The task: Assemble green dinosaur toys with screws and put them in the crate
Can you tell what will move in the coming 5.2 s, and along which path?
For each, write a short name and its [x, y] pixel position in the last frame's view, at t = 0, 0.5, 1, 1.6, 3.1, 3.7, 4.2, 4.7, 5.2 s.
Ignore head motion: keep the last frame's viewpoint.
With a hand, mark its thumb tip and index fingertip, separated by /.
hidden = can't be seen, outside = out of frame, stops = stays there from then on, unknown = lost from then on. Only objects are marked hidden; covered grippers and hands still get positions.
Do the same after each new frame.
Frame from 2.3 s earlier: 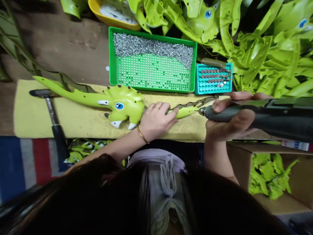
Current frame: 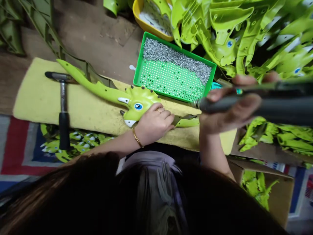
assembled green dinosaur toy: [143, 104] [143, 105] [143, 105] [142, 105] [147, 113] [156, 112] stops
dark gray electric screwdriver: [259, 103] [246, 80] [245, 119] [251, 73] [219, 159] [239, 69] [219, 104] [224, 90] [227, 68]
left hand: [174, 125]/[172, 119] [175, 126]/[172, 118] [175, 125]/[172, 119] [170, 126]/[173, 117] [140, 124]/[128, 118] [148, 123]/[138, 119] stops
right hand: [240, 104]/[259, 86] [210, 81]/[224, 66] [217, 121]/[235, 97] [217, 75]/[225, 62] [163, 160]/[184, 120] [193, 70]/[200, 54] [198, 103]/[222, 75] [189, 86]/[214, 61] [190, 73]/[208, 54]

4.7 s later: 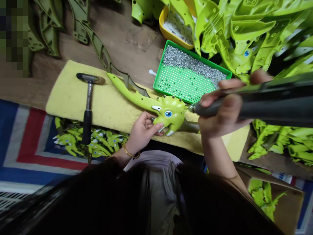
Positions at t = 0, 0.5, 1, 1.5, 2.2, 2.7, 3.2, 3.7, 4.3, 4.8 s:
assembled green dinosaur toy: [172, 114] [172, 114] [179, 115] [178, 115] [177, 117] [174, 119] [171, 123] [178, 118] [174, 128] [186, 126]
dark gray electric screwdriver: [257, 101] [254, 79] hidden hidden [257, 78] [217, 122] [208, 113] [240, 56] hidden [228, 68]
left hand: [166, 124]/[156, 118] [165, 124]/[156, 119] [174, 135]/[162, 122] [175, 135]/[163, 122] [170, 134]/[164, 122] [172, 133]/[166, 121] [170, 137]/[163, 123] [145, 99]/[137, 94] [157, 106]/[149, 100] [160, 108]/[150, 101]
right hand: [220, 95]/[247, 74] [215, 81]/[234, 64] unknown

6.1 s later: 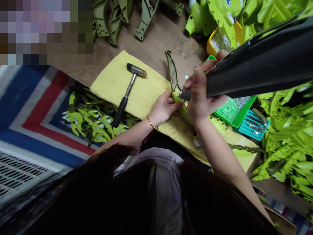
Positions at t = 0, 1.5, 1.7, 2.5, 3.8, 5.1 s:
assembled green dinosaur toy: [198, 134] [104, 111] [85, 93] [136, 57] [121, 48] [107, 136]
small hammer with black handle: [127, 95] [127, 95] [127, 95] hidden hidden [159, 118]
left hand: [188, 104]/[177, 99] [74, 117]/[63, 106] [63, 104]/[32, 86] [131, 97]/[117, 90] [118, 95]/[111, 96] [105, 150]/[91, 151]
right hand: [192, 75]/[185, 70] [228, 30]/[219, 40] [232, 34]/[224, 37] [220, 48]/[216, 50] [142, 64]/[148, 59] [168, 139]/[162, 122]

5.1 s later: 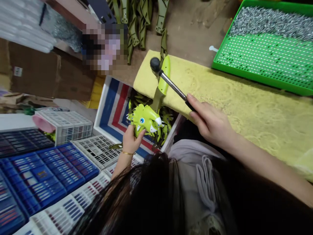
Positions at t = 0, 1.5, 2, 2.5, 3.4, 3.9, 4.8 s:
assembled green dinosaur toy: [146, 120] [156, 112] [156, 111] [126, 109] [148, 111] [117, 99] [150, 122]
small hammer with black handle: [176, 89] [172, 101] [200, 88] [202, 85] [204, 80] stops
left hand: [145, 131]/[137, 131] [155, 125]/[146, 128] [153, 126]/[146, 125] [130, 122]/[129, 123] [153, 125]/[144, 124] [125, 109]/[125, 93] [155, 117]/[153, 116]
right hand: [191, 114]/[184, 98] [194, 120]/[183, 105] [206, 124]/[201, 100] unknown

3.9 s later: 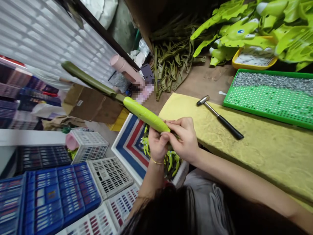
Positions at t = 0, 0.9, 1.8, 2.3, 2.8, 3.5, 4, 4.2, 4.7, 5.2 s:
assembled green dinosaur toy: [159, 127] [166, 147] hidden hidden hidden hidden hidden hidden hidden hidden
left hand: [165, 134]/[162, 123] [171, 143]/[169, 141] [191, 160]/[190, 158] [269, 189]/[271, 184] [286, 190]/[291, 191] outside/[307, 132] outside/[304, 133] outside/[301, 133] outside/[304, 134] outside
right hand: [165, 133]/[162, 126] [198, 144]/[196, 140] outside unknown

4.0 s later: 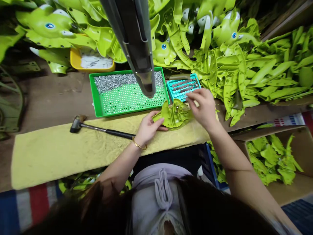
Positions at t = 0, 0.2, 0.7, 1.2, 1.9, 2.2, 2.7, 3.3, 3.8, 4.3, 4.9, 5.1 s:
small hammer with black handle: [104, 130] [104, 130] [104, 130] [104, 130] [104, 130] [88, 132] [72, 126] stops
green dinosaur half shell: [174, 116] [175, 115] [171, 116] [183, 124] [186, 123] [183, 124] [181, 127] [182, 124] [185, 125] [187, 124] [186, 123] [185, 125]
olive curved plastic limb: hidden hidden hidden hidden hidden hidden hidden [90, 112] [110, 147] [142, 138] [143, 136] [144, 137]
left hand: [167, 119]/[163, 114] [166, 119]/[163, 114] [167, 120]/[163, 115] [175, 108]/[171, 108] [174, 151]/[178, 146] [126, 142]/[125, 139] [30, 95]/outside [104, 124]/[97, 113] [117, 143]/[115, 144] [179, 131]/[175, 120] [179, 131]/[179, 118] [180, 132]/[178, 118]
right hand: [185, 100]/[183, 98] [191, 93]/[189, 90] [179, 110]/[176, 106] [196, 129]/[196, 129] [194, 128]/[192, 125] [188, 127]/[188, 123] [189, 132]/[187, 129] [188, 126]/[188, 122] [191, 129]/[189, 124] [191, 131]/[190, 130] [190, 128]/[187, 121] [184, 126]/[180, 120]

